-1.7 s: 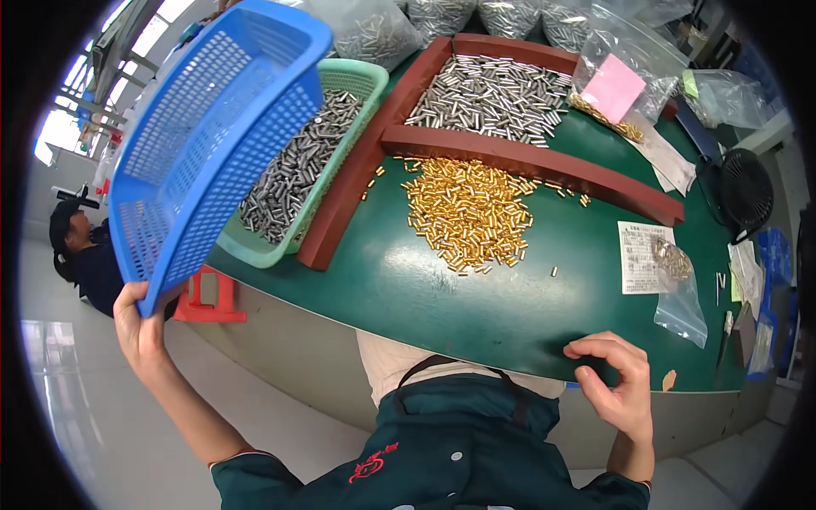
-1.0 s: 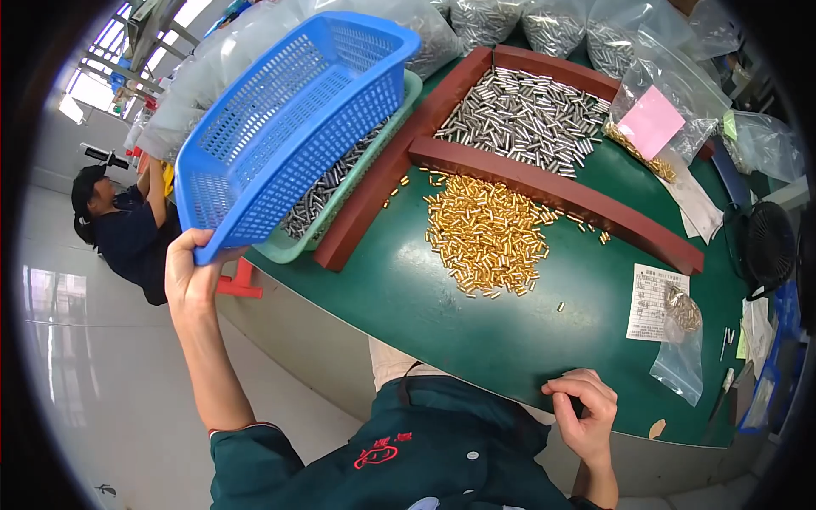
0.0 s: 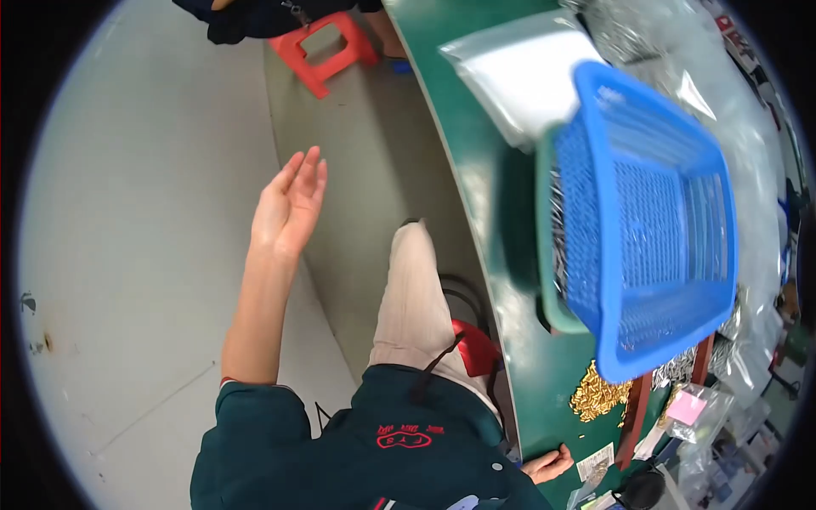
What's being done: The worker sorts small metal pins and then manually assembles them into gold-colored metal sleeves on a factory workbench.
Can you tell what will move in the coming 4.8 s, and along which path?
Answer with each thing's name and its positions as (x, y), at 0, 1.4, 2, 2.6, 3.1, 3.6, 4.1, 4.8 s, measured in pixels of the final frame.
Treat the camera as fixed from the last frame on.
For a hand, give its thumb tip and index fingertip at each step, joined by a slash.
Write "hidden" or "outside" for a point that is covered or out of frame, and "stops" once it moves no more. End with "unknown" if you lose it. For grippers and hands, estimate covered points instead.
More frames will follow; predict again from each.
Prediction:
left hand: (289, 165)/(296, 155) (335, 118)/(337, 117) (339, 83)/(337, 80) (344, 78)/(340, 75) (367, 130)/(370, 128) (313, 110)/(331, 112) (357, 175)/(371, 177) (504, 375)/(525, 385)
right hand: (555, 452)/(560, 447) (395, 161)/(393, 166) (407, 138)/(408, 137) (404, 132)/(405, 131) (379, 147)/(380, 148) (307, 122)/(309, 118) (420, 331)/(399, 321) (557, 412)/(562, 414)

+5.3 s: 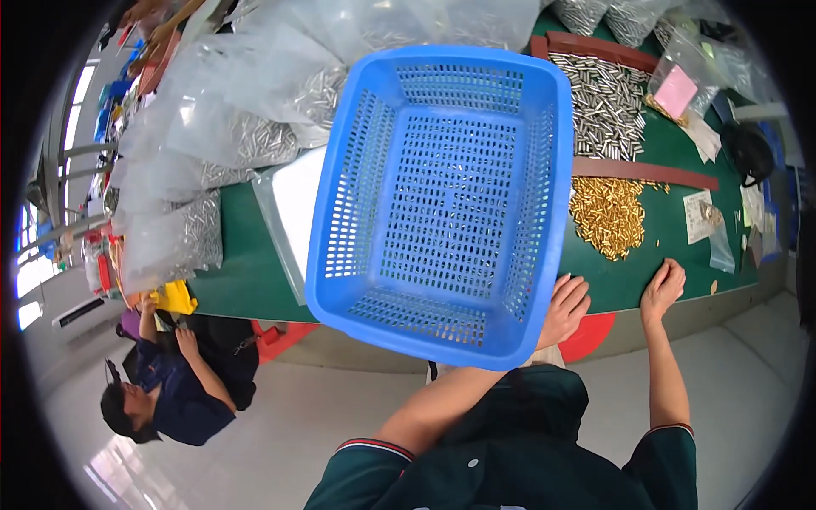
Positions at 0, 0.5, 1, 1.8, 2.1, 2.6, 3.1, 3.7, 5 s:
white and red cloth: (701, 136) (701, 136) (701, 136) (701, 136) (701, 136) (701, 136) (691, 117) (756, 197) (449, 371)
left hand: (573, 317)/(582, 299) (581, 324)/(587, 303) (573, 309)/(581, 293) (508, 343)/(524, 298) (544, 334)/(573, 290) (532, 351)/(565, 323) (556, 348)/(581, 324) (531, 360)/(552, 340) (445, 382)/(442, 364)
right hand: (664, 266)/(665, 262) (669, 270)/(669, 268) (671, 270)/(671, 266) (652, 287)/(660, 289) (637, 300)/(643, 304) (721, 142)/(719, 134) (692, 117)/(692, 105) (768, 202)/(765, 187) (485, 376)/(475, 374)

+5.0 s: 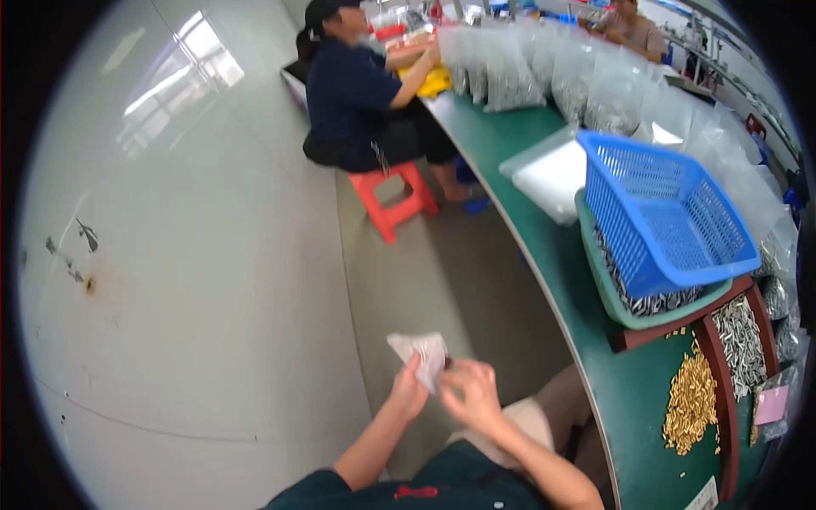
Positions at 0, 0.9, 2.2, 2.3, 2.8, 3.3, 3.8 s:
white and red cloth: (422, 356) (464, 357) (404, 366) (392, 373) (482, 378) (656, 392) (442, 379)
left hand: (410, 353)/(428, 346) (359, 346)/(345, 340) (331, 319)/(357, 307) (378, 327)/(402, 320) (474, 364)/(478, 336) (510, 360)/(517, 354) (461, 336)/(503, 343)
right hand: (443, 393)/(441, 381) (457, 355)/(457, 353) (404, 377)/(403, 371) (399, 372)/(401, 366) (511, 350)/(492, 350) (665, 388)/(679, 373) (462, 377)/(465, 366)

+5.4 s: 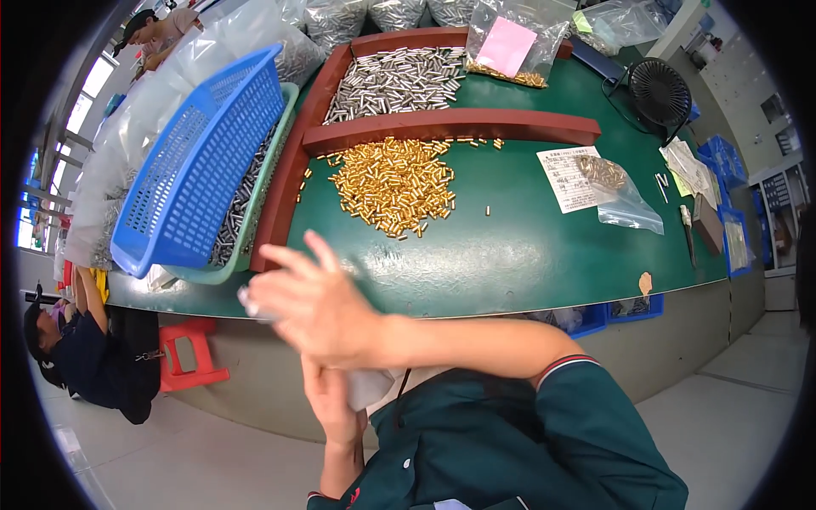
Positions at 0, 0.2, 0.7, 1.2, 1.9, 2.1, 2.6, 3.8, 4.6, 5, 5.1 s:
white and red cloth: (357, 380) (435, 314) (577, 86) (567, 125) stops
left hand: (314, 378)/(290, 324) (291, 352)/(281, 321) (303, 347)/(305, 337) (335, 325)/(338, 314) (376, 259)/(371, 228) (352, 267)/(324, 224) (340, 272)/(305, 234) (405, 253)/(402, 237) (419, 249)/(414, 237) stops
right hand: (277, 349)/(248, 326) (457, 271)/(421, 249) (601, 93)/(590, 80) (538, 264)/(533, 244) (482, 221)/(480, 215) (472, 225)/(471, 219) (476, 210)/(471, 204) (482, 213)/(478, 205) (455, 229)/(456, 220) stops

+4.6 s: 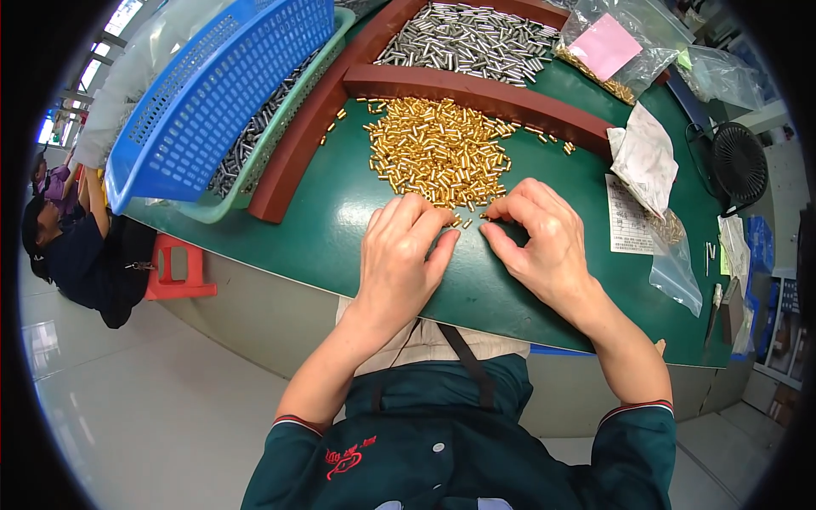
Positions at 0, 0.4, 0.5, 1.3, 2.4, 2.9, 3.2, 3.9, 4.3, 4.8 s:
small gold metal sleeve: (485, 217) (485, 217) (481, 217) (483, 215) (499, 177) (499, 178) (501, 180) stops
left hand: (445, 236)/(445, 222) (448, 238)/(448, 226) (451, 239)/(449, 226) (459, 199)/(459, 192) (488, 177)/(494, 166) (487, 177)/(495, 167) (488, 183)/(496, 170) stops
right hand: (491, 227)/(496, 218) (497, 226)/(495, 214) (496, 227)/(494, 216) (487, 223)/(492, 213) (501, 188)/(497, 180) (505, 182)/(494, 180) (508, 180)/(493, 181) (509, 183)/(499, 183) (504, 192)/(501, 187) (506, 193)/(503, 188)

